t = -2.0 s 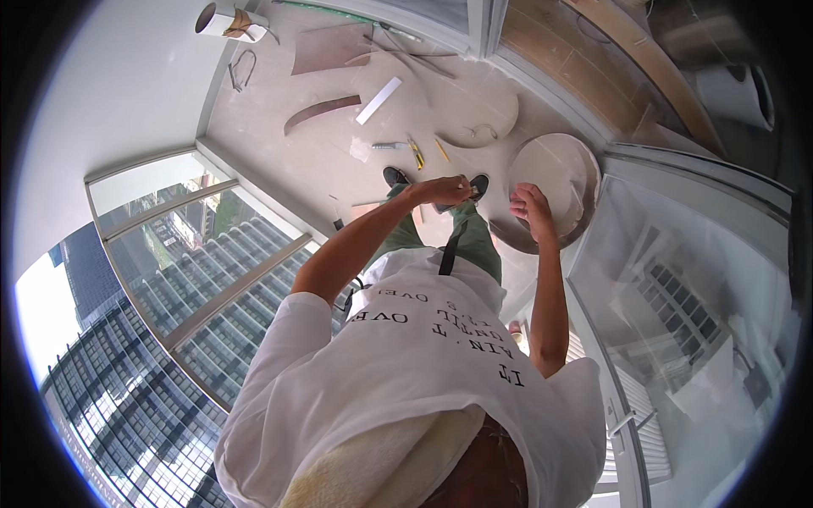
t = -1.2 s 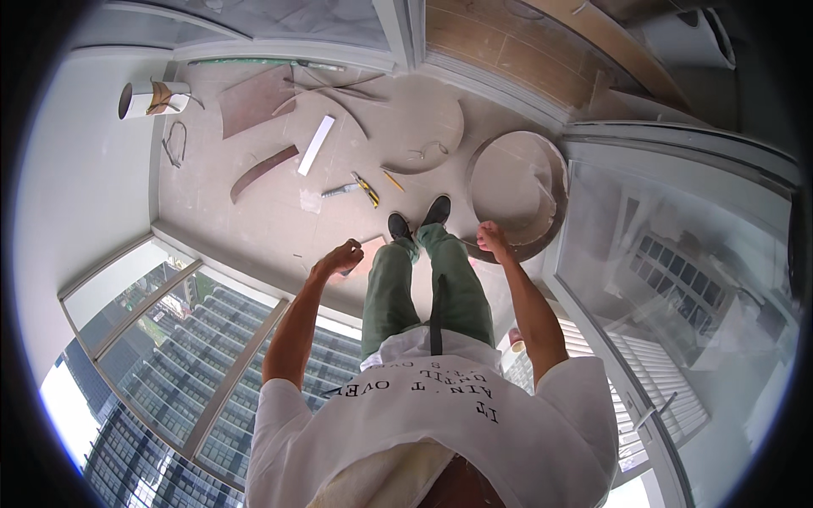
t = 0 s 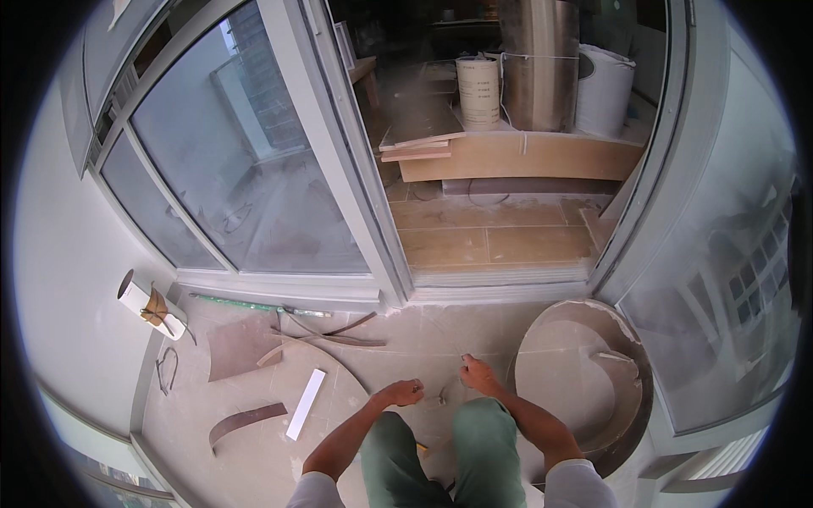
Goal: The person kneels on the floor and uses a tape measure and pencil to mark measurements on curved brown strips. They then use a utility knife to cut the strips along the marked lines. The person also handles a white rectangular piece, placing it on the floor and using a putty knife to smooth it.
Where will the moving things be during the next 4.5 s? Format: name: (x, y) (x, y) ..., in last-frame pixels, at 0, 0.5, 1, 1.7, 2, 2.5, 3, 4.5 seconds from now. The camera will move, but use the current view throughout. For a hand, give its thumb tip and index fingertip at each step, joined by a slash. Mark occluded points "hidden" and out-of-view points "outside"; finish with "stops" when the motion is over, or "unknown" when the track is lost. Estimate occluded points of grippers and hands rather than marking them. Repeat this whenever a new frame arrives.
yellow and black tape measure: hidden (372, 411) (385, 401) (462, 423) (462, 422) (462, 431) stops
wide brown laminate strip: (245, 417) (245, 417) (245, 417) (245, 417) (258, 442) (266, 446) (267, 444) (398, 397)
narrow curved dark brown strip: (465, 361) (350, 323) (338, 378) stops
thin curled trimming scrap: (445, 392) (445, 392) (445, 392) (445, 392) (445, 392) (449, 385) (456, 382) (581, 355)
left hand: (422, 394)/(421, 386) (380, 418)/(379, 411) (386, 391)/(378, 373) (244, 431)/(245, 409) (246, 436)/(246, 433) (271, 456)/(253, 439) (264, 446)/(260, 443) (368, 412)/(369, 412)
right hand: (464, 368)/(465, 358) (363, 334)/(363, 325) (383, 384)/(378, 393) (463, 415)/(464, 421) (459, 431)/(463, 427) (461, 403)/(454, 391) (454, 387)/(458, 379) (451, 369)/(456, 361)

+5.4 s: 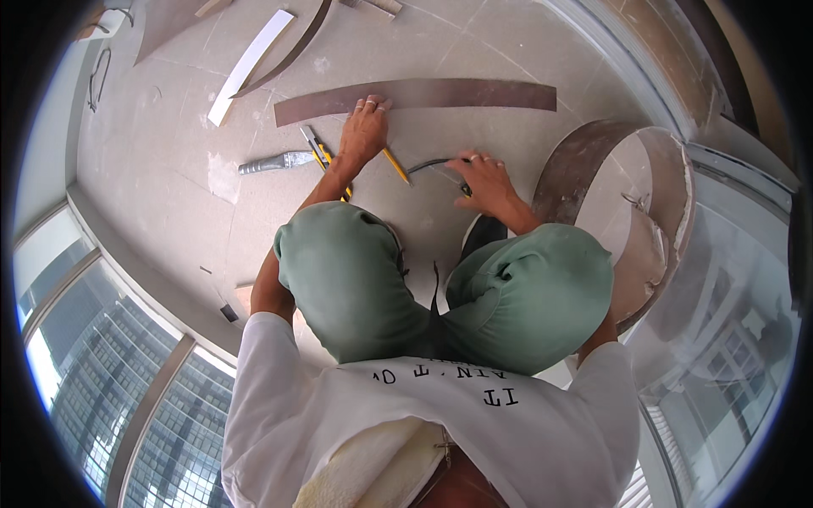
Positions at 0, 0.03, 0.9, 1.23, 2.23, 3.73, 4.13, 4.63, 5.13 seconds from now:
yellow and black tape measure: (467, 190) (471, 199) (437, 114) (442, 119) (394, 82) (421, 77) (432, 73) stops
wide brown laminate strip: (417, 93) (417, 92) (446, 74) stops
left hand: (386, 118)/(387, 102) (385, 119)/(387, 102) (448, 127)/(441, 67) (455, 139)/(449, 75) (400, 83)/(395, 80) (426, 79)/(415, 79) (429, 81)/(426, 78) stops
right hand: (464, 179)/(460, 154) (465, 196)/(459, 171) (452, 94)/(447, 78) (452, 101)/(449, 87) (555, 80)/(560, 89) (564, 94)/(573, 95) (562, 94)/(573, 95) (563, 95)/(573, 97) (601, 38)/(599, 42)

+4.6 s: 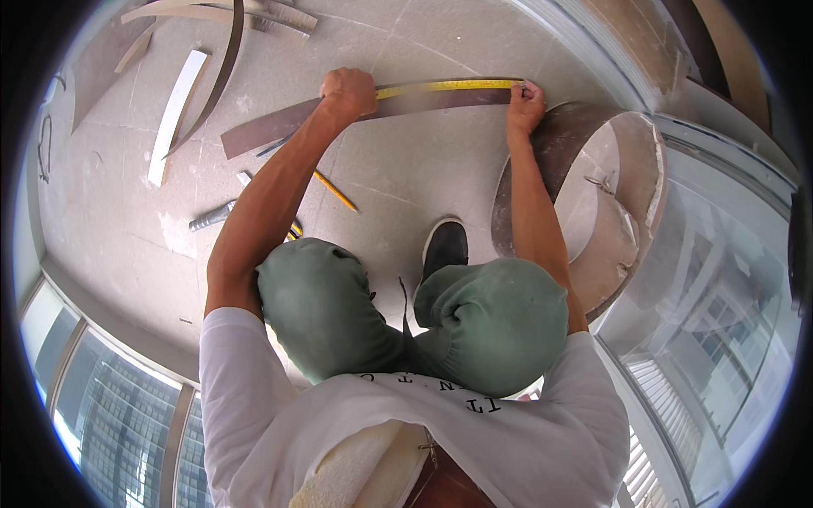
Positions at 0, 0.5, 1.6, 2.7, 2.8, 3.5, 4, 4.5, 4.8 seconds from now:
yellow pencil: (335, 190) (335, 190) (454, 71) (441, 67) (441, 68) (442, 67) (415, 155) (406, 148) (416, 153)
right hand: (512, 84)/(523, 83) (551, 29)/(549, 33) (436, 69)/(431, 70) (421, 70)/(422, 73) (421, 69)/(421, 73) (422, 68)/(422, 73) (402, 143)/(401, 132) (401, 149)/(401, 142) (403, 152)/(404, 141)

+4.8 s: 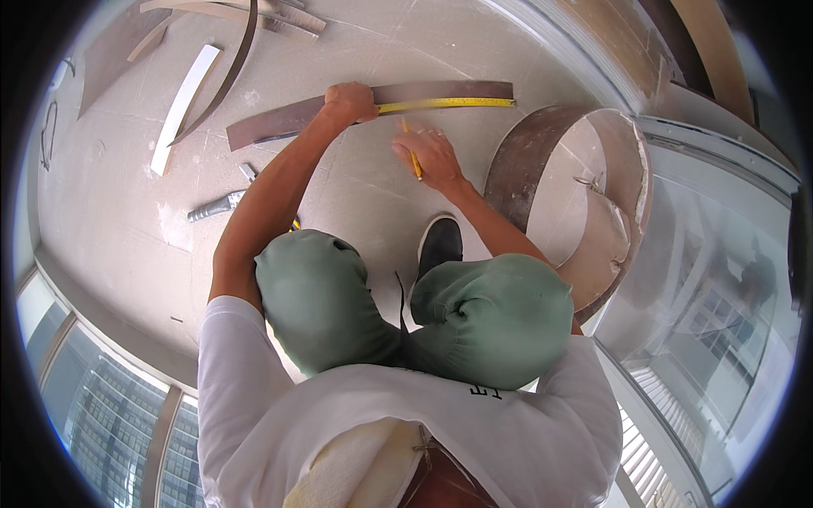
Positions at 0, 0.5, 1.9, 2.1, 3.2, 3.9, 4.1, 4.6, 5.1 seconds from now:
yellow and black tape measure: (366, 109) (372, 107) (369, 109) (369, 109) (368, 108) (362, 113) (368, 119) (268, 158) (201, 286)
yellow pencil: (413, 151) (454, 92) (447, 91) (444, 91) (439, 87) (481, 115) (500, 104) outside outside
left hand: (366, 111)/(360, 108) (373, 108)/(366, 102) (370, 110)/(367, 104) (371, 110)/(367, 103) (370, 110)/(365, 103) (370, 105)/(366, 105) (389, 109)/(382, 104) (330, 121)/(315, 108) (211, 253)/(202, 251)
right hand: (401, 149)/(402, 139) (424, 88)/(426, 89) (417, 82)/(423, 95) (415, 82)/(421, 94) (411, 83)/(420, 95) (452, 103)/(452, 94) (459, 108)/(452, 100) outside outside

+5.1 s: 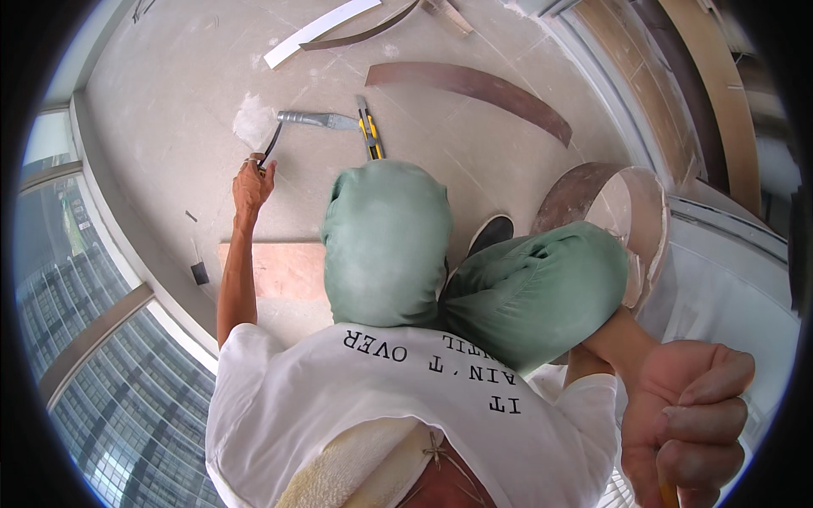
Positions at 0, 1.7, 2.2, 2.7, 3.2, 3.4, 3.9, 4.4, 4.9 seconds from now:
yellow and black tape measure: (259, 175) (274, 183) stops
wide brown laminate strip: (479, 84) (479, 84) (479, 84) (479, 84) (479, 84) (479, 84) (470, 106) stops
white rectangular piece: (319, 28) (319, 28) (323, 25) (264, 56) (505, 43) (569, 101) (482, 129) (475, 125) (473, 127)
left hand: (273, 162)/(262, 157) (448, 79)/(454, 55) (284, 59)/(281, 38) (263, 99)/(246, 100) (503, 93)/(492, 45) (503, 104)/(514, 86) (457, 115)/(465, 106) (467, 120)/(467, 99) (464, 115)/(462, 99)

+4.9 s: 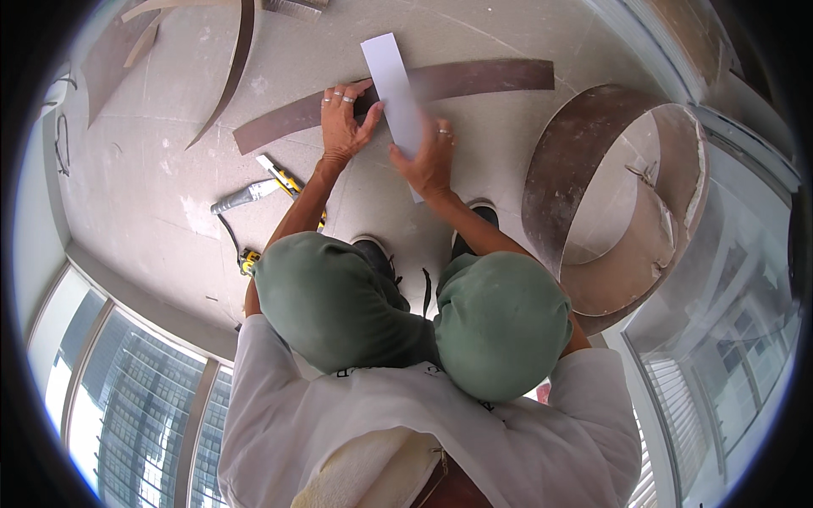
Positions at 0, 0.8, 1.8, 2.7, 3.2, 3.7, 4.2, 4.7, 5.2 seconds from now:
putty knife with gray handle: (245, 196) (245, 196) (245, 196) (248, 189) (204, 242) (401, 124) (439, 107) (486, 74) (498, 64)
left hand: (382, 103)/(369, 84) (392, 117)/(380, 81) (398, 108)/(387, 71) (248, 207)/(239, 178) (202, 255)/(208, 251) (386, 133)/(410, 139) (400, 104)/(402, 62) (400, 126)/(399, 54) (400, 127)/(399, 55)
right hand: (392, 149)/(418, 111) (394, 144)/(427, 105) (399, 135)/(429, 100) (424, 129)/(416, 112) (416, 133)/(412, 113) (392, 130)/(399, 136) (436, 118)/(434, 126) (471, 81)/(477, 73) (484, 64)/(490, 64)

